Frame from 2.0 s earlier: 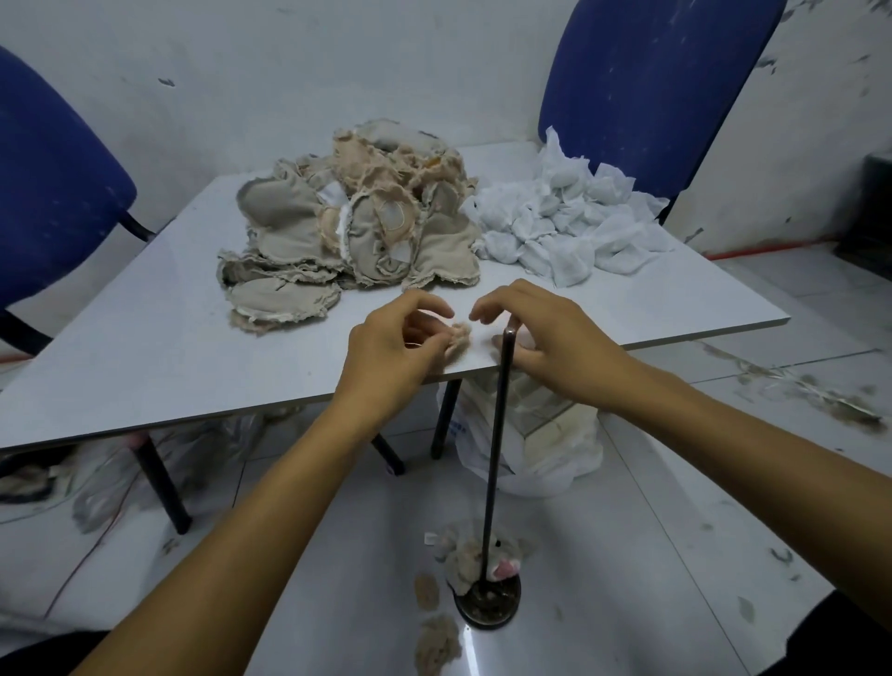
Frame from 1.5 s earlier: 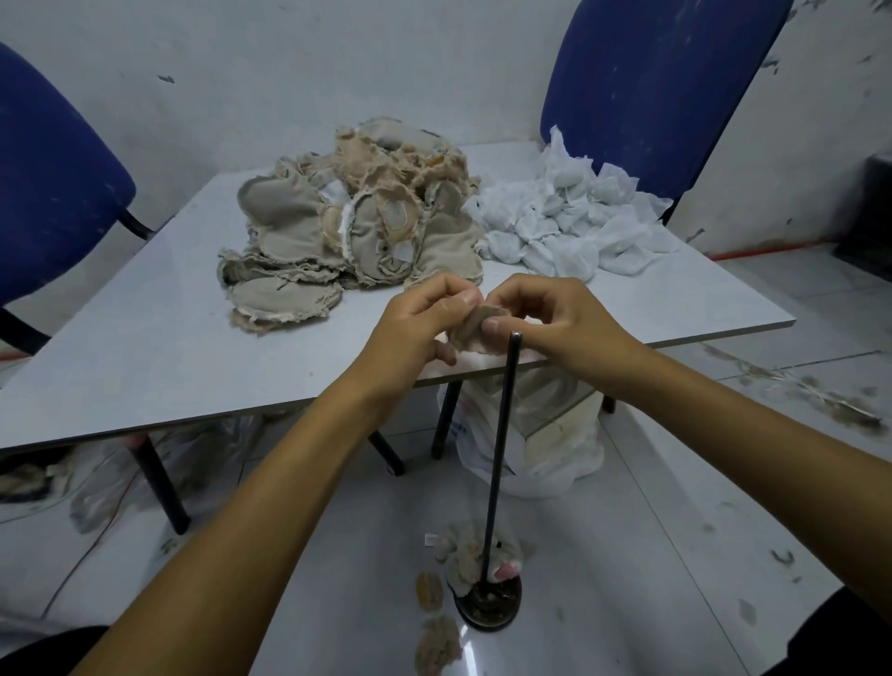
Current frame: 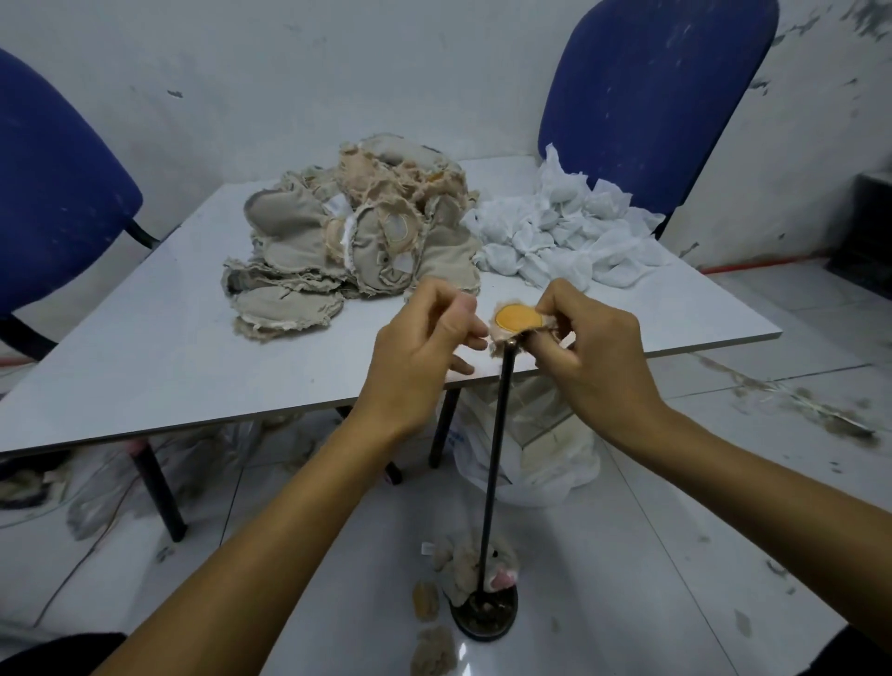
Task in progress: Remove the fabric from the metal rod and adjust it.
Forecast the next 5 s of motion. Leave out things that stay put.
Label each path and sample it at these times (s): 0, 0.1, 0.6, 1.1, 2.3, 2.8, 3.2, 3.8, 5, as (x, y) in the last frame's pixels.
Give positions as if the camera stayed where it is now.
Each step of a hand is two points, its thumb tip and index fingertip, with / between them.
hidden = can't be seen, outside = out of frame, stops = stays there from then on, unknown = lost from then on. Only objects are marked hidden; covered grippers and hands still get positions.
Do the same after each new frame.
tan plush piece with orange patch: (519, 323) (504, 333) hidden hidden (419, 591) stops
bunch of tan plush pieces: (382, 178) (382, 178) (382, 178) (368, 184) (452, 290) (436, 289) (469, 284) stops
tan plush piece with orange patch: hidden hidden hidden hidden hidden hidden (453, 291) (469, 306) (511, 348)
left hand: (471, 297)/(476, 318) (484, 315)/(485, 312) (417, 279)/(429, 248) (392, 245)/(387, 240) (428, 323)/(436, 265) (414, 261)/(416, 264) (447, 281)/(444, 271) (465, 297)/(457, 290) (475, 341)/(464, 351)
right hand: (518, 321)/(543, 336) (507, 324)/(531, 334) (484, 255)/(468, 238) (387, 214)/(383, 198) (485, 273)/(479, 228) (471, 303)/(460, 267) (486, 298)/(468, 276) (516, 248)/(500, 242) (528, 383)/(521, 358)

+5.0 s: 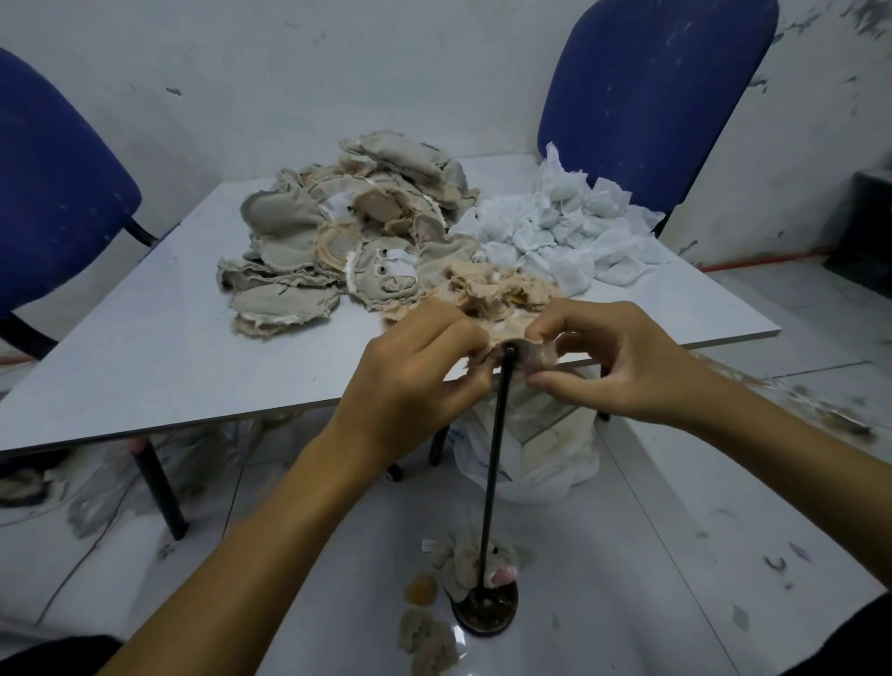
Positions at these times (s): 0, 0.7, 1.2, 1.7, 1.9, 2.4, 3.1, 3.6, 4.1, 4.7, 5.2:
tan plush piece with orange patch: (513, 346) (517, 326) (484, 299) (471, 304) (482, 305) (491, 313) (446, 626) stops
tan plush piece: hidden hidden hidden hidden hidden hidden (492, 338) (488, 342) (511, 299) (450, 373) (417, 621)
left hand: (477, 338)/(466, 348) (493, 335)/(483, 329) (470, 283)/(452, 306) (457, 284)/(447, 315) (450, 283)/(454, 319) (465, 288)/(467, 291) (487, 342)/(487, 324) (469, 323)/(475, 330) (492, 311)/(477, 312) (445, 334)/(473, 340) (474, 348)/(474, 323)
right hand: (529, 380)/(522, 356) (519, 341)/(525, 330) (482, 320)/(498, 325) (475, 300)/(480, 315) (476, 317)/(479, 318) (490, 310)/(510, 312) (502, 342)/(500, 329) (504, 368)/(502, 353) (515, 315)/(538, 315) (508, 334)/(484, 303) (484, 356)/(492, 350)

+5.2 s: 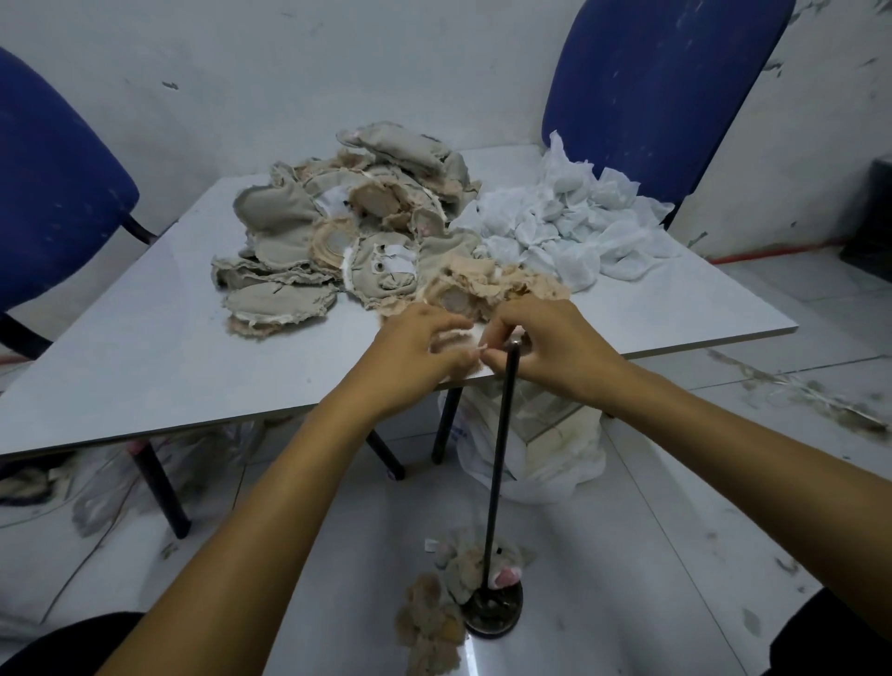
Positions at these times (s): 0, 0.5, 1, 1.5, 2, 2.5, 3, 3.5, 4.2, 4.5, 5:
tan plush piece with orange patch: (471, 348) (487, 331) (519, 315) (529, 305) (519, 335) (520, 349) (509, 313) (510, 296) (466, 317) (463, 353) (431, 446)
left hand: (473, 348)/(474, 321) (464, 320)/(483, 311) (495, 323)/(493, 330) (500, 278)/(519, 297) (488, 341)/(486, 335) (479, 354)/(484, 336) (501, 322)/(480, 326) (492, 304)/(476, 324) (456, 301)/(461, 283) (473, 325)/(482, 309) (470, 324)/(458, 286)
right hand: (484, 356)/(492, 350) (492, 339)/(488, 316) (532, 320)/(515, 298) (526, 306)/(545, 314) (529, 348)/(534, 336) (532, 379)/(527, 349) (517, 310)/(532, 331) (511, 310)/(519, 322) (440, 340)/(453, 316) (485, 312)/(481, 259) (487, 284)/(484, 279)

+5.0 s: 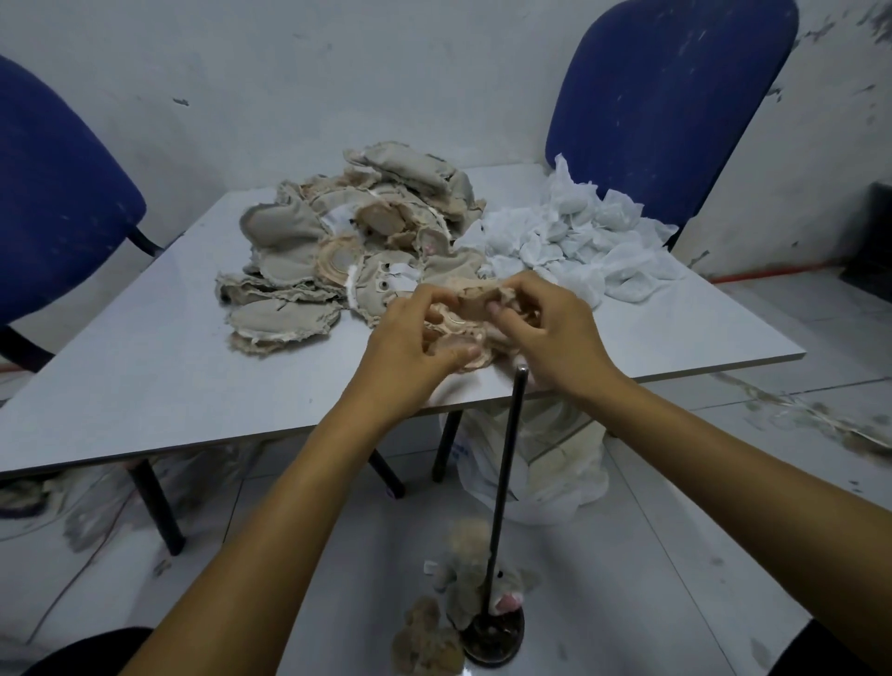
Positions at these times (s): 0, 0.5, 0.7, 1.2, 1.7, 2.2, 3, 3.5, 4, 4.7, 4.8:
tan plush piece with orange patch: (435, 472) (395, 588) stops
tan plush piece with orange patch: (478, 302) (475, 309) (474, 322) (482, 307) (473, 333) (463, 354) (469, 339) (469, 335) (486, 311) (442, 358) (442, 386)
left hand: (475, 346)/(463, 308) (471, 309)/(466, 293) (454, 301)/(454, 294) (480, 321)/(463, 323) (453, 341)/(466, 326) (464, 357)/(463, 338) (469, 344)/(470, 331) (460, 324)/(465, 324) (478, 331)/(462, 339) (447, 332)/(448, 325) (455, 323)/(465, 330)
right hand: (492, 306)/(490, 301) (483, 314)/(480, 291) (473, 355)/(475, 315) (491, 317)/(508, 309) (487, 342)/(474, 322) (474, 373)/(465, 358) (475, 350)/(474, 330) (466, 355)/(465, 355) (492, 314)/(512, 318) (480, 342)/(473, 289) (492, 340)/(480, 307)

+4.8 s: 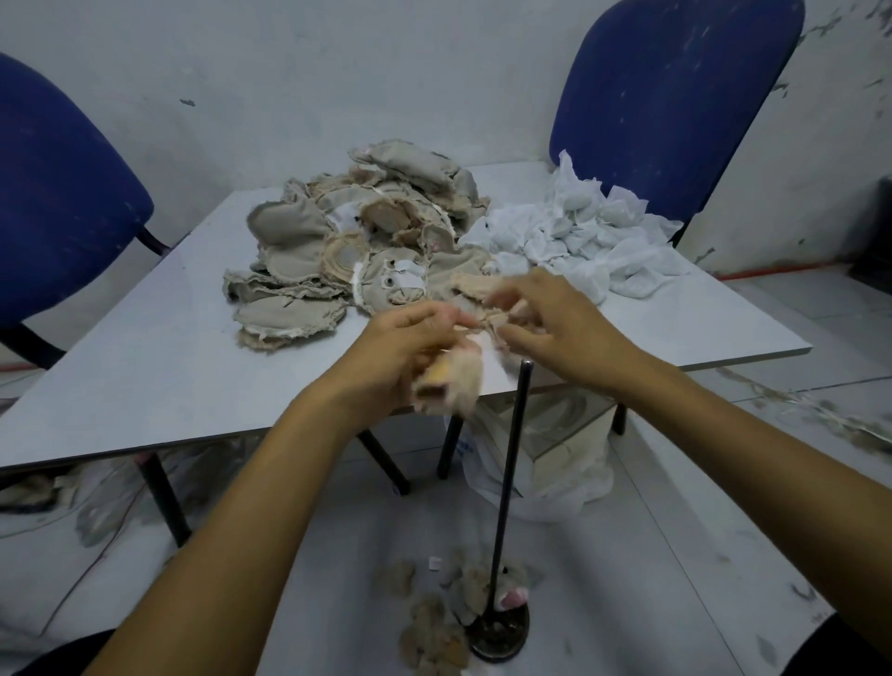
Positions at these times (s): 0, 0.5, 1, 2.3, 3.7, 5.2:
tan plush piece: hidden (491, 344) (484, 357) (476, 321) (588, 619) (588, 619)
tan plush piece with orange patch: hidden hidden hidden hidden (485, 335) (512, 298)
left hand: (461, 317)/(470, 325) (476, 345)/(482, 325) (476, 328)/(479, 332) (459, 322)/(483, 317) (496, 344)/(494, 330) (503, 314)/(483, 329)
right hand: (497, 335)/(485, 303) (497, 329)/(498, 322) (496, 370)/(487, 348) (507, 325)/(500, 297) (495, 321)/(498, 326) (505, 304)/(534, 313)

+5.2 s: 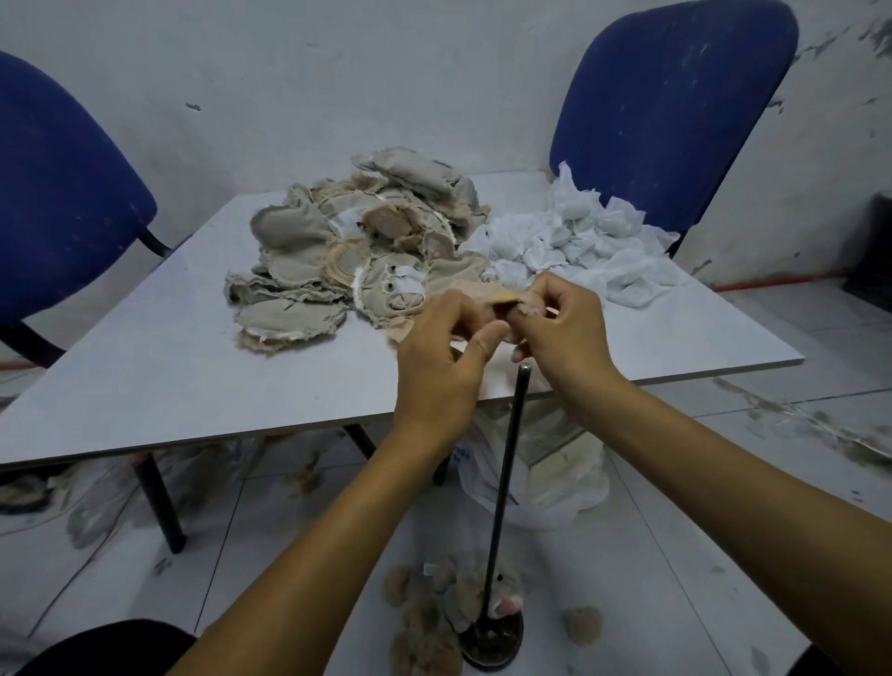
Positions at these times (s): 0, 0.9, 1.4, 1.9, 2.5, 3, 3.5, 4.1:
tan plush piece: hidden (475, 351) (460, 327) (478, 336) (491, 316) hidden hidden hidden
tan plush piece: hidden hidden hidden hidden hidden (463, 323) (470, 340) (480, 338)
left hand: (501, 321)/(482, 335) (479, 355)/(485, 327) (459, 350)/(468, 293) (478, 339)/(483, 338) (484, 339)/(469, 321) (433, 334)/(455, 329) (451, 331)/(459, 313) (484, 348)/(479, 325)
right hand: (504, 311)/(532, 320) (493, 363)/(480, 339) (466, 349)/(474, 328) (486, 327)/(480, 348) (499, 328)/(520, 326) (518, 350)/(495, 335) (469, 363)/(461, 318) (481, 331)/(481, 331)

